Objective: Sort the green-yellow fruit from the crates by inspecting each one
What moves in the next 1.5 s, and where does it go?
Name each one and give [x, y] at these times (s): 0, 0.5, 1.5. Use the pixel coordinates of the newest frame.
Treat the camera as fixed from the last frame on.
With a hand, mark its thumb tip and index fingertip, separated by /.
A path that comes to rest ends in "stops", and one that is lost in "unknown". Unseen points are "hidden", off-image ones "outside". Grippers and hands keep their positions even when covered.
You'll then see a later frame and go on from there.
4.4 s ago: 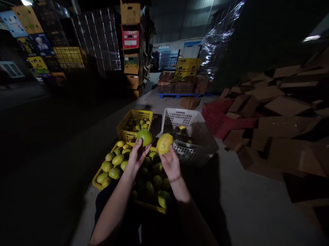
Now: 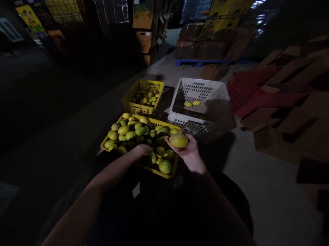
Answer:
yellow-green fruit: [178, 141] [184, 137] [183, 125]
left hand: [150, 161]/[152, 155] [159, 169]/[156, 155] [150, 111]/[157, 108]
right hand: [183, 134]/[178, 131] [190, 130]/[187, 130] [191, 116]/[189, 116]

